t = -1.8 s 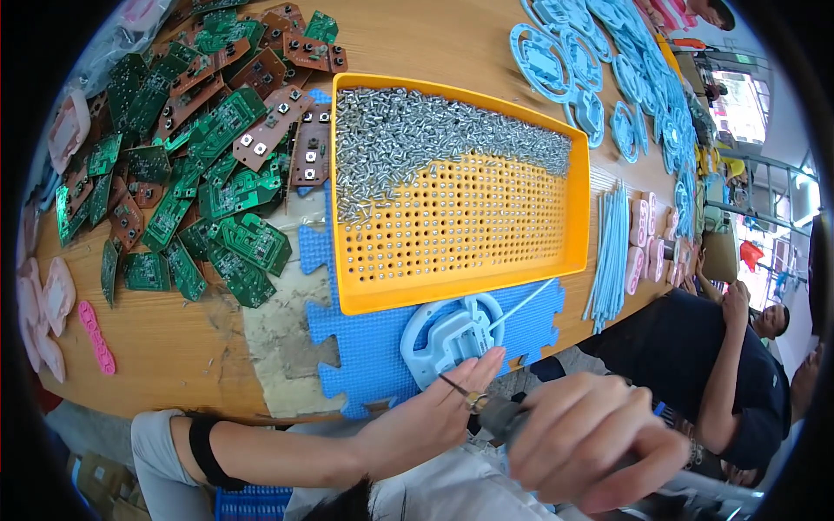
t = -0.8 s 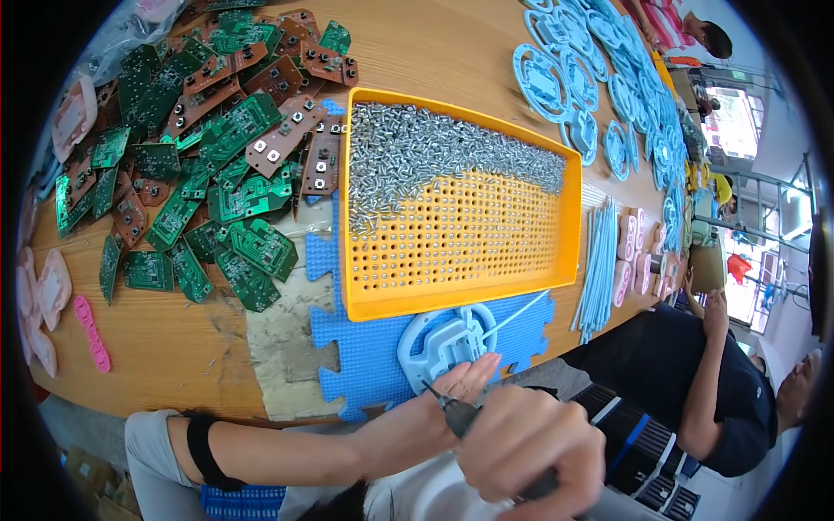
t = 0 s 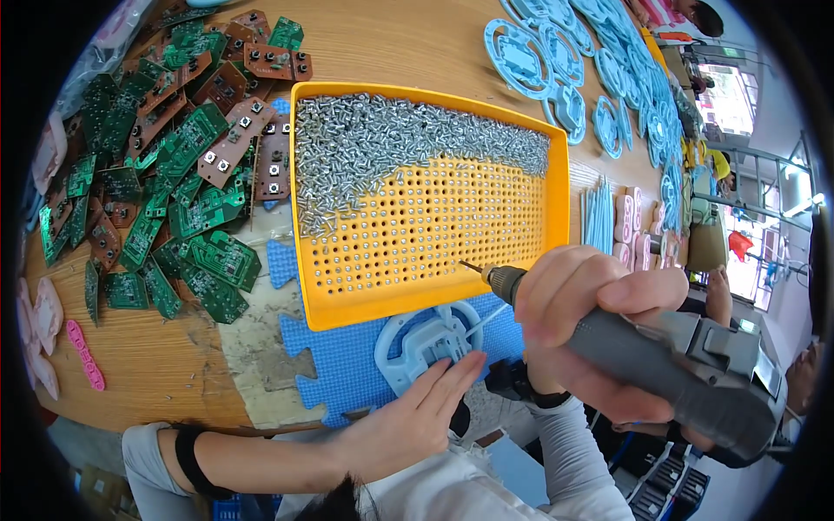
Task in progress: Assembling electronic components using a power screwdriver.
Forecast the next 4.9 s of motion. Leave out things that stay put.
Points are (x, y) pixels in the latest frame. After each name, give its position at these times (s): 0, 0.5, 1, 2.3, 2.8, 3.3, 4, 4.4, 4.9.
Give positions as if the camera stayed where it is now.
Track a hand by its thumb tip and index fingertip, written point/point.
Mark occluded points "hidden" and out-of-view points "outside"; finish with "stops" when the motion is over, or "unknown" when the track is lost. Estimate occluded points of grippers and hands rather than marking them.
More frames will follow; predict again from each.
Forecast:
gray power screwdriver: (639, 358) (644, 454) (565, 494) (674, 418) (665, 353) (664, 418) (621, 423) (619, 425) (608, 430)
left hand: (432, 417)/(455, 371) (434, 396)/(463, 354) (423, 398)/(465, 342) (413, 397)/(467, 335) (420, 392)/(463, 333) (433, 388)/(472, 335) stops
right hand: (643, 447)/(626, 292) (671, 520)/(686, 460) (532, 499)/(543, 480) (673, 499)/(690, 407) (636, 438)/(639, 291) (682, 492)/(687, 399) (611, 492)/(606, 392) (604, 492)/(602, 394) (586, 501)/(586, 400)

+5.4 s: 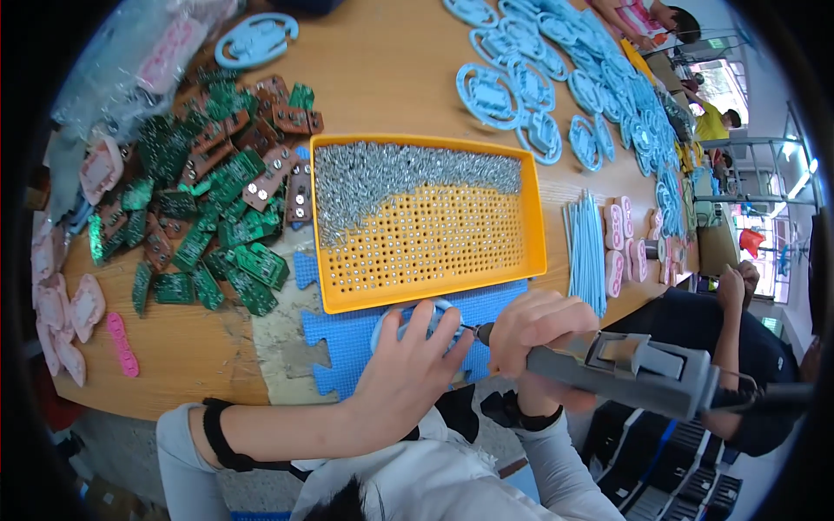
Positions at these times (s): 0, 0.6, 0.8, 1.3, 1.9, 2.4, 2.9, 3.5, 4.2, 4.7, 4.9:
gray power screwdriver: (606, 367) (581, 280) stops
blue toy steering wheel assembly with rod: (417, 336) (204, 450) hidden hidden hidden hidden hidden hidden hidden hidden hidden
blue toy steering wheel shell: (489, 95) (489, 95) (498, 100) (603, 140) (399, 356) (388, 353) (389, 355) (394, 355) (383, 354) (392, 353) (394, 354)
green and brown circuit board: (173, 288) (173, 288) (173, 288) (184, 314) (218, 364) (382, 377) (390, 358) stops
thin blue plastic rod: hidden hidden hidden hidden hidden hidden hidden hidden hidden (504, 336) (486, 336)
left hand: (440, 373)/(461, 334) (255, 495)/(240, 465) (229, 421)/(219, 408) (183, 320)/(172, 300) (221, 364)/(212, 354) (376, 387)/(378, 375) (388, 368)/(388, 359) (397, 389)/(389, 358) (395, 388)/(381, 359) (398, 386)/(386, 350) (400, 389)/(388, 351)
right hand: (586, 437)/(529, 344) (542, 135)/(544, 123) (511, 94)/(534, 85) (617, 146)/(618, 131) (423, 329)/(418, 303) (423, 336)/(420, 306) (417, 329)/(412, 302) (423, 335)/(419, 306) (570, 240)/(576, 234) (499, 342)/(498, 331) (473, 346)/(470, 337)

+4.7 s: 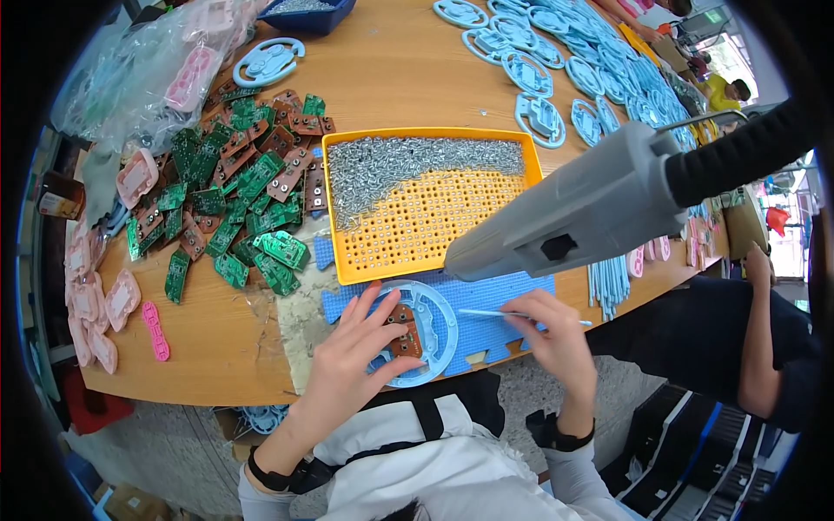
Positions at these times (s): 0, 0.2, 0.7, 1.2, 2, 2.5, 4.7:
gray power screwdriver: (573, 211) (573, 211) (573, 211) (573, 211) (573, 211) (573, 211) (549, 379)
green and brown circuit board: (404, 331) (405, 332) (408, 331) (411, 331) (418, 327) stops
thin blue plastic rod: (521, 317) (502, 318) (498, 309) (496, 302) stops
left hand: (415, 366)/(402, 330) (417, 368)/(404, 330) (422, 367)/(406, 331) (424, 360)/(409, 333) (432, 357)/(419, 327) stops
right hand: (516, 322)/(513, 311) (489, 327)/(485, 317) (490, 316)/(486, 308) (485, 314)/(481, 307) (480, 311)/(479, 302) (530, 302)/(547, 245) (493, 394)/(510, 346)

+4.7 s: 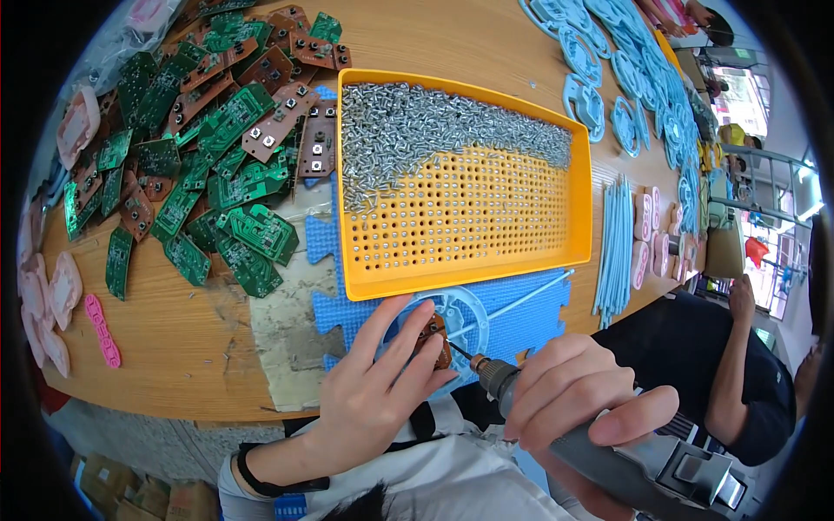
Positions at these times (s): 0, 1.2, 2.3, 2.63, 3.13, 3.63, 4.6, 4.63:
gray power screwdriver: (612, 449) (689, 315) (583, 485) (567, 488) (548, 486) (567, 481) (669, 346) (665, 347)
right hand: (569, 476)/(596, 429) (717, 395)/(704, 246) (575, 506)/(579, 480) (520, 499)/(549, 479) (503, 497)/(534, 479) (511, 506)/(524, 493) (657, 422)/(644, 273) (654, 424)/(643, 275)

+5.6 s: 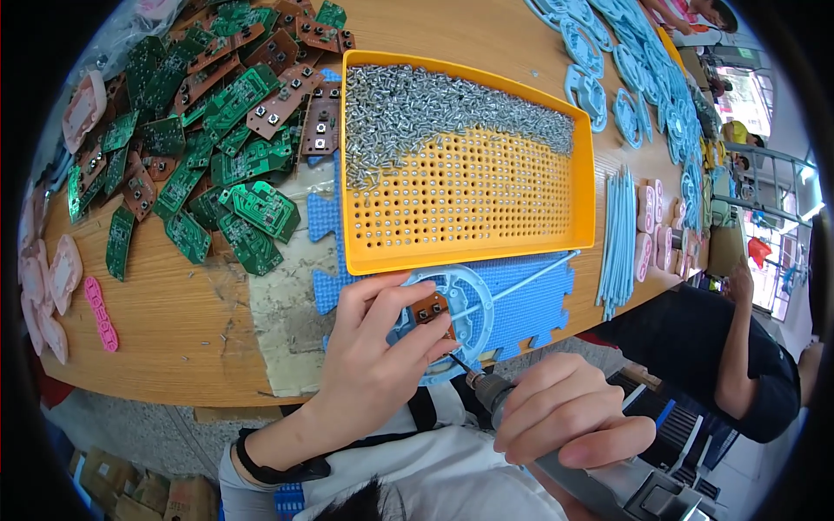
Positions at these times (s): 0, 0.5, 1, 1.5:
gray power screwdriver: (586, 462) (569, 462) (691, 362) (683, 245)
right hand: (542, 471)/(569, 447) (521, 470)/(538, 451) (709, 450)/(715, 344) (713, 319)/(665, 174)

